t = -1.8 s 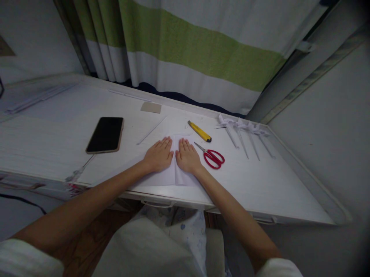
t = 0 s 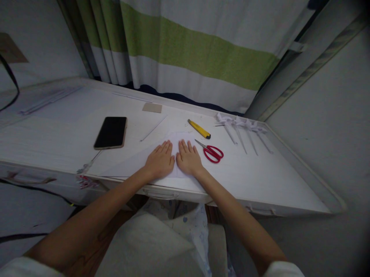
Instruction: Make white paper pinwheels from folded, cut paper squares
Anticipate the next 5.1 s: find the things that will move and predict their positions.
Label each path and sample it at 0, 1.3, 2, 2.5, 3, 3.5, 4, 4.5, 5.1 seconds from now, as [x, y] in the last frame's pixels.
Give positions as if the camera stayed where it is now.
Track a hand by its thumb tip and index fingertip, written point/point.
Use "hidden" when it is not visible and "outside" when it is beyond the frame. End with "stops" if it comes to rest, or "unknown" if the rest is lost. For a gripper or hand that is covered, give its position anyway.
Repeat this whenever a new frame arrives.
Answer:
large folded white paper triangle: [146, 162] [147, 152] [157, 126] [161, 125] stops
white rectangular paper strip: hidden [187, 151] [192, 149] [194, 138] [187, 132] [191, 127] [188, 132] [188, 133] [188, 136]
left hand: [173, 157]/[171, 145] [174, 150]/[172, 140] [179, 133]/[181, 136] [186, 129]/[190, 143] [189, 126]/[194, 123] [187, 129]/[193, 129] [189, 134]/[191, 134] [189, 137]/[192, 140] [191, 141]/[194, 144]

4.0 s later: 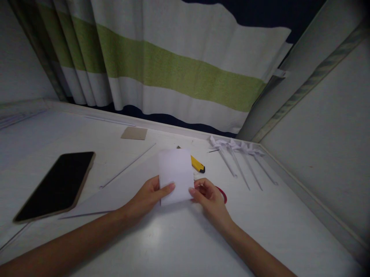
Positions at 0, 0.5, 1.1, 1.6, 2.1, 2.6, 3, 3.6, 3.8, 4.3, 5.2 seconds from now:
white rectangular paper strip: [176, 176] [177, 178] [176, 184] [171, 176] [174, 185] [179, 184] [173, 199] [164, 220] [165, 221] [165, 221] [169, 222]
left hand: [177, 185]/[181, 179] [177, 187]/[182, 187] [180, 194]/[185, 194] [179, 187]/[182, 194] [180, 195]/[176, 217] [174, 181]/[176, 179] [170, 182]/[173, 175] [173, 201]/[169, 208] [174, 202]/[170, 209] [173, 203]/[169, 210] [169, 207]/[169, 212]
right hand: [191, 190]/[195, 189] [192, 188]/[192, 190] [195, 187]/[194, 188] [194, 189]/[191, 183] [192, 190]/[190, 184] [198, 185]/[197, 183] [189, 195]/[190, 193] [186, 199]/[185, 199] stops

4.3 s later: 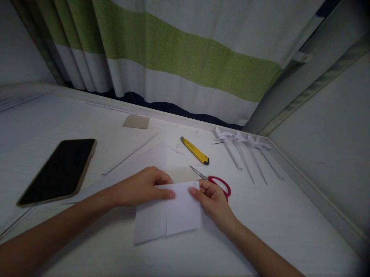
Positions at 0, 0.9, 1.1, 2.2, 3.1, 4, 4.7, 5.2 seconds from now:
white rectangular paper strip: [168, 212] [172, 212] [172, 214] [171, 216] [168, 213] [161, 203] [161, 196] [178, 205]
left hand: [177, 194]/[172, 200] [172, 197]/[172, 202] [174, 200]/[172, 203] [179, 203]/[171, 205] [177, 196]/[168, 200] [169, 187]/[159, 190] [168, 180]/[160, 183] [180, 204]/[179, 204]
right hand: [191, 190]/[189, 192] [192, 189]/[190, 190] [191, 190]/[191, 192] [193, 185]/[192, 193] [190, 188]/[193, 205] [189, 195]/[187, 219] [188, 197]/[191, 219] [197, 182]/[198, 184]

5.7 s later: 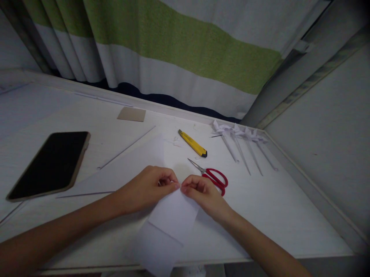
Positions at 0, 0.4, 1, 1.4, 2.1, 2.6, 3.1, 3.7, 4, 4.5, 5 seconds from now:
white rectangular paper strip: [168, 225] [167, 225] [175, 187] [186, 212] [196, 221] [211, 195] [189, 197] [189, 174] [190, 174] [186, 186] [186, 189]
left hand: [179, 186]/[178, 192] [181, 183]/[179, 190] [174, 159]/[171, 163] [180, 175]/[182, 180] [175, 186]/[174, 190] [171, 176]/[169, 181] [180, 175]/[180, 178] [173, 162]/[172, 164] [175, 165]/[175, 162] [174, 162]/[178, 159] [178, 170]/[182, 163]
right hand: [181, 190]/[183, 191] [186, 189]/[187, 191] [206, 163]/[202, 160] [191, 178]/[189, 179] [190, 181]/[187, 183] [211, 162]/[210, 164] [200, 169]/[197, 169] [204, 169]/[201, 162] [200, 170]/[200, 164] [196, 178]/[193, 174] [199, 179]/[204, 172]

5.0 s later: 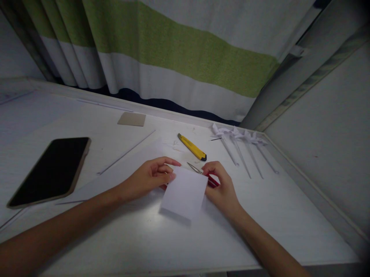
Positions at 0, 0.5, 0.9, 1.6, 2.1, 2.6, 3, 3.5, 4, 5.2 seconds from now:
white rectangular paper strip: [185, 194] [188, 177] [193, 173] [179, 186] [157, 212] [159, 211] [160, 206] [157, 203] [155, 203] [140, 202]
left hand: [177, 176]/[181, 168] [177, 172]/[171, 164] [176, 172]/[177, 161] [168, 171]/[171, 174] [171, 183]/[171, 188] [171, 181]/[168, 188] [170, 175]/[169, 183] [168, 172]/[164, 183] [167, 169]/[161, 180] [167, 167]/[158, 177]
right hand: [199, 183]/[203, 176] [198, 211]/[192, 185] [201, 183]/[196, 183] [199, 191]/[194, 187] [175, 186]/[173, 188] [176, 182]/[176, 188] [175, 176]/[175, 182] [179, 175]/[180, 182] [180, 169]/[182, 176] [183, 168]/[185, 169]

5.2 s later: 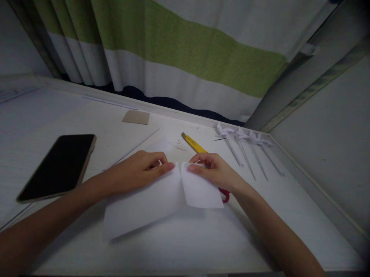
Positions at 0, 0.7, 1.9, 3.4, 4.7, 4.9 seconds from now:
white rectangular paper strip: [147, 202] [159, 184] [158, 189] stops
small white paper square: [201, 187] [198, 162] [192, 153] [186, 179] [184, 190] [183, 191]
left hand: [173, 166]/[164, 176] [167, 156]/[160, 166] [173, 159]/[172, 164] [182, 175]/[182, 179] [182, 180]/[184, 186] [183, 182]/[184, 187]
right hand: [189, 168]/[190, 168] [204, 146]/[203, 150] [210, 143]/[205, 145] [188, 180]/[189, 167] [188, 177]/[187, 184] [185, 181]/[185, 185]

